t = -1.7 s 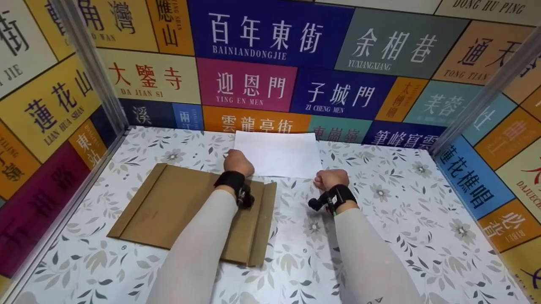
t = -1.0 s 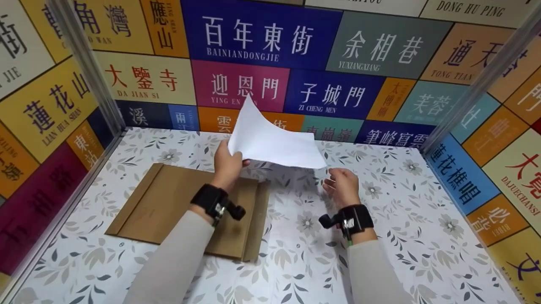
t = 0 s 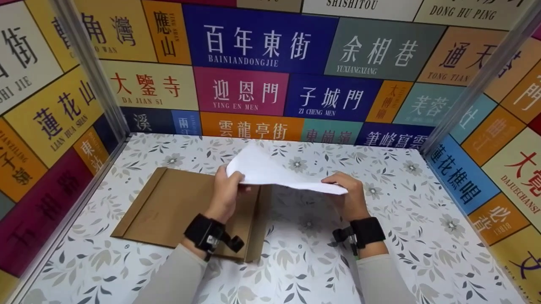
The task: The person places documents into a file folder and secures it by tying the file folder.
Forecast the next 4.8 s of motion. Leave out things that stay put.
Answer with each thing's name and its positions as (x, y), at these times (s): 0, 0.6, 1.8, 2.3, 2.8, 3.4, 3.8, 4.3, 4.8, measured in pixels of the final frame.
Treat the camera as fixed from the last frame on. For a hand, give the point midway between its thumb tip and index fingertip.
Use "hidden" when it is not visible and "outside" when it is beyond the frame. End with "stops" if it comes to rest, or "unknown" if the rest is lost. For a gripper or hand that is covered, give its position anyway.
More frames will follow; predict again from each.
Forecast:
white printed documents: (283, 173) (298, 162) (285, 150) (270, 158) (260, 150) (299, 186) (306, 216) (304, 222) (321, 192)
left hand: (246, 167) (234, 160) (246, 161) (246, 164) (235, 159) (270, 173) (283, 190) (282, 191) (254, 175)
right hand: (327, 180) (345, 161) (322, 171) (291, 192) (297, 184) (381, 152) (348, 165) (345, 179) (370, 165)

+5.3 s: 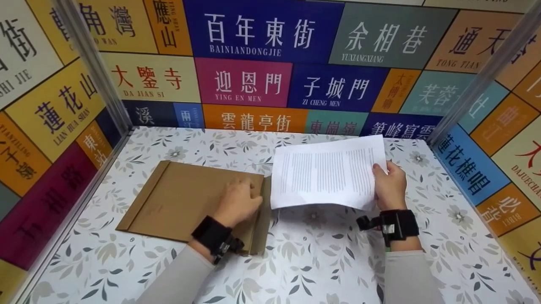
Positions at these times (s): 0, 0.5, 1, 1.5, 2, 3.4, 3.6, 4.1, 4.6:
white printed documents: (326, 173) (329, 172) (327, 172) (325, 173) (324, 174) (299, 195) (297, 193) (296, 188) (276, 190)
brown string-tie file envelope: (197, 206) (197, 206) (198, 206) (195, 207) (194, 204) (194, 196) stops
left hand: (263, 188) (263, 202) (259, 201) (255, 208) (251, 202) (250, 175) (248, 173) (247, 172) (252, 175)
right hand: (381, 158) (383, 158) (379, 158) (379, 158) (377, 157) (348, 166) (347, 165) (348, 165) (327, 171)

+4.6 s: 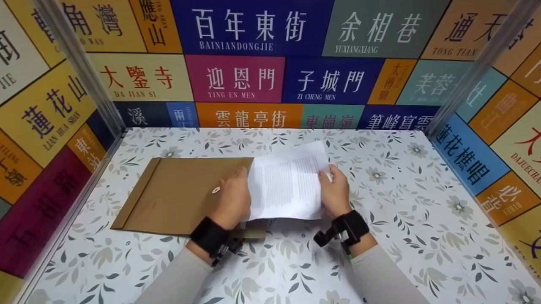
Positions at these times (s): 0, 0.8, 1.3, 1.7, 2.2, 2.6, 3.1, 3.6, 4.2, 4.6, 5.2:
white printed documents: (272, 187) (265, 193) (263, 193) (273, 201) (274, 204) (275, 199) (277, 182) hidden hidden hidden hidden
brown string-tie file envelope: (189, 197) (198, 199) (195, 198) (203, 202) (203, 203) (210, 206) (215, 208) stops
left hand: (247, 173) (256, 177) (254, 174) (262, 181) (262, 181) (269, 185) (280, 194) (285, 194) (267, 208) (265, 213) (264, 224)
right hand: (324, 166) (311, 174) (306, 174) (290, 185) (298, 196) (287, 200) (280, 203) (299, 189) (304, 191) (296, 198) (291, 208)

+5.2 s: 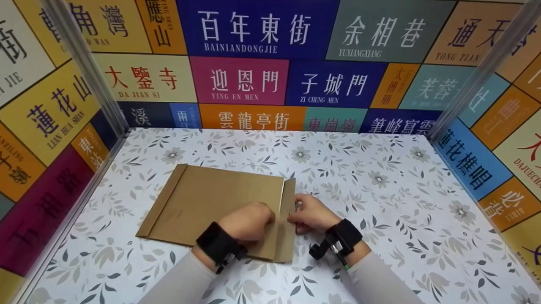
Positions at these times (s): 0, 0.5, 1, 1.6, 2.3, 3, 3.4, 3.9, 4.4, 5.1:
brown string-tie file envelope: (221, 211) (256, 205) (263, 204) (260, 204) (258, 205) (254, 208) (253, 208) (255, 201) (241, 215) (239, 214)
left hand: (266, 226) (260, 223) (263, 225) (265, 226) (268, 228) (270, 229) (271, 226) (273, 208) (300, 210) (301, 216)
right hand: (294, 211) (326, 190) (332, 187) (316, 192) (311, 198) (304, 197) (307, 188) (308, 179) (299, 186) (304, 183)

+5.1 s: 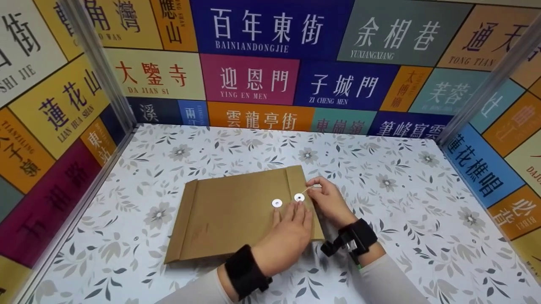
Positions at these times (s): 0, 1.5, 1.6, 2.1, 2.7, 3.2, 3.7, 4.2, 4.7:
brown string-tie file envelope: (246, 214) (237, 214) (239, 216) (236, 216) (237, 216) (258, 226) (282, 239) (297, 249) (299, 250)
left hand: (309, 218) (301, 218) (303, 227) (280, 229) (258, 214) (262, 223) (273, 236) (280, 237) (287, 239)
right hand: (312, 185) (379, 181) (377, 180) (338, 181) (273, 232) (298, 217) (305, 210) (303, 217) (302, 220)

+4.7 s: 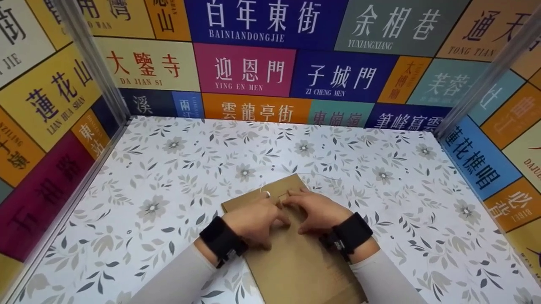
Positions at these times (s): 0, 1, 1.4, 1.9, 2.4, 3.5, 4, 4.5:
brown string-tie file envelope: (294, 242) (308, 230) (308, 226) (308, 225) (307, 226) (312, 222) (311, 223) (308, 223)
left hand: (282, 232) (289, 235) (295, 246) (293, 257) (277, 249) (266, 250) stops
right hand: (297, 212) (302, 211) (303, 212) (302, 211) (301, 211) (254, 200) stops

